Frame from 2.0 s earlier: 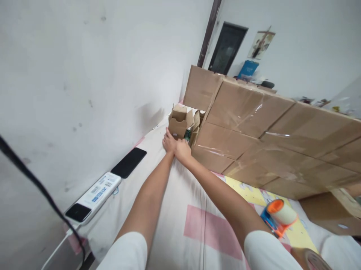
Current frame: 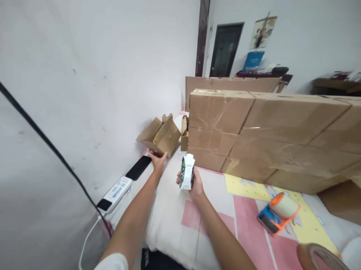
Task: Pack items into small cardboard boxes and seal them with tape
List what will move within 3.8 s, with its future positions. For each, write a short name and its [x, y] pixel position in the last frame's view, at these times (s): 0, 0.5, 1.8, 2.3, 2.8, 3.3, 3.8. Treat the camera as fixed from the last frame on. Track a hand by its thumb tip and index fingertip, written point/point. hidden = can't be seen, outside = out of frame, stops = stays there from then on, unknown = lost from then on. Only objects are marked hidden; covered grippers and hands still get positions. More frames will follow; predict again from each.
small cardboard box: [161, 138] [167, 175] [224, 219] [222, 216] [220, 218] [219, 214] [221, 218]
green and white drink carton: [187, 172] [253, 184] [203, 218] [214, 220] [214, 220] hidden hidden
left hand: [165, 154]/[150, 150] [160, 197]/[147, 180] [188, 240]/[187, 197] [191, 237]/[185, 195] [195, 239]/[193, 210] [192, 218]/[185, 192] [194, 216]/[197, 205]
right hand: [192, 166]/[183, 170] [261, 195]/[253, 177] [214, 227]/[208, 220] [297, 207]/[286, 200] [283, 249]/[241, 218] [254, 224]/[263, 197] [263, 230]/[245, 215]

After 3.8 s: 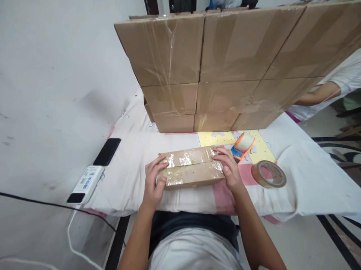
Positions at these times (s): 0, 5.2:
left hand: [165, 175]/[168, 165] [158, 178]/[161, 162]
right hand: [224, 165]/[212, 159] [276, 245]/[270, 258]

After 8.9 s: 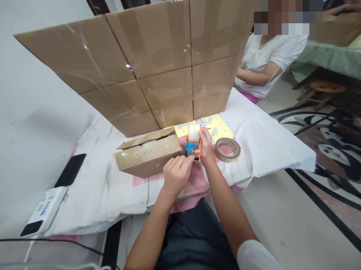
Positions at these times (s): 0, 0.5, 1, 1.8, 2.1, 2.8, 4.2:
left hand: [191, 160]/[193, 158] [192, 163]/[192, 164] [192, 159]/[193, 166] [194, 165]/[195, 175] [194, 168]/[195, 179] [194, 169]/[195, 180] [190, 169]/[190, 182]
right hand: [199, 130]/[199, 137] [202, 131]/[201, 136] [203, 131]/[199, 129] [204, 129]/[199, 132] [205, 128]/[201, 131] [197, 132]/[197, 132] [203, 131]/[200, 128]

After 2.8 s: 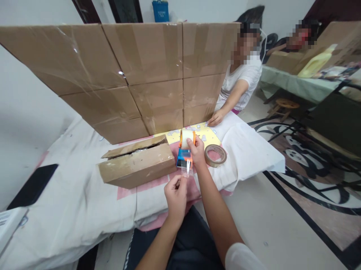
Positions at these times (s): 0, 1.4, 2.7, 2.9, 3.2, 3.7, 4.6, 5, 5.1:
orange and blue tape dispenser: [186, 149] [188, 148] [186, 150] [188, 149] [190, 145] [185, 140] [181, 147] stops
strip of clear tape: [187, 171] [184, 169] [180, 169] [181, 170] [177, 166] [174, 168] [138, 177] [148, 181] [147, 168]
left hand: [185, 175]/[186, 187] [182, 176]/[182, 189] [178, 171]/[180, 180] [180, 171]/[181, 179] [178, 170]/[180, 178] [174, 171]/[179, 177] [135, 186]/[143, 180] [146, 187]/[148, 178] [141, 184]/[141, 174]
right hand: [188, 139]/[187, 139] [194, 138]/[191, 135] [193, 138]/[190, 138] [196, 135]/[190, 138] [201, 134]/[198, 136] [186, 137]/[189, 138] [158, 179]/[155, 177] [149, 187]/[142, 191] [155, 177]/[145, 180]

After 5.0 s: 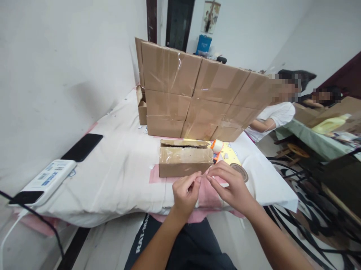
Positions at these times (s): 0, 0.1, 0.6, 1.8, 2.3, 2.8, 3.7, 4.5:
strip of clear tape: [205, 173] [215, 162] [203, 146] [195, 148] [201, 145] [194, 147] [191, 147] [191, 147]
left hand: [198, 178]/[200, 172] [193, 175]/[192, 166] [194, 165]/[193, 149] [195, 165]/[197, 154] [195, 165]/[197, 153] [195, 165]/[197, 153] [199, 166]/[202, 158] [198, 167]/[202, 158]
right hand: [211, 177]/[207, 178] [220, 171]/[215, 170] [207, 150]/[209, 154] [196, 147]/[198, 148] [204, 146]/[206, 148] [197, 147]/[198, 149] stops

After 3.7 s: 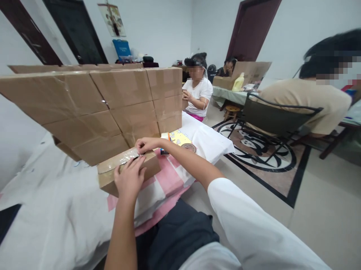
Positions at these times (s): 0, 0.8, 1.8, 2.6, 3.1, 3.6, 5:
small cardboard box: [127, 170] [131, 170] [130, 163] [128, 163] [123, 169] stops
small label sticker: hidden hidden [184, 130] [178, 128] [152, 161] [151, 160] [153, 167]
left hand: [143, 166]/[145, 157] [144, 167]/[146, 157] [145, 166]/[147, 153] [142, 169]/[144, 155] [135, 177]/[137, 165] [136, 177]/[138, 165] [153, 172]/[136, 169]
right hand: [140, 153]/[142, 153] [141, 153]/[142, 154] [184, 130]/[182, 129] [178, 128]/[177, 130] [152, 161]/[153, 161] [150, 162]/[153, 163] [151, 170]/[153, 160]

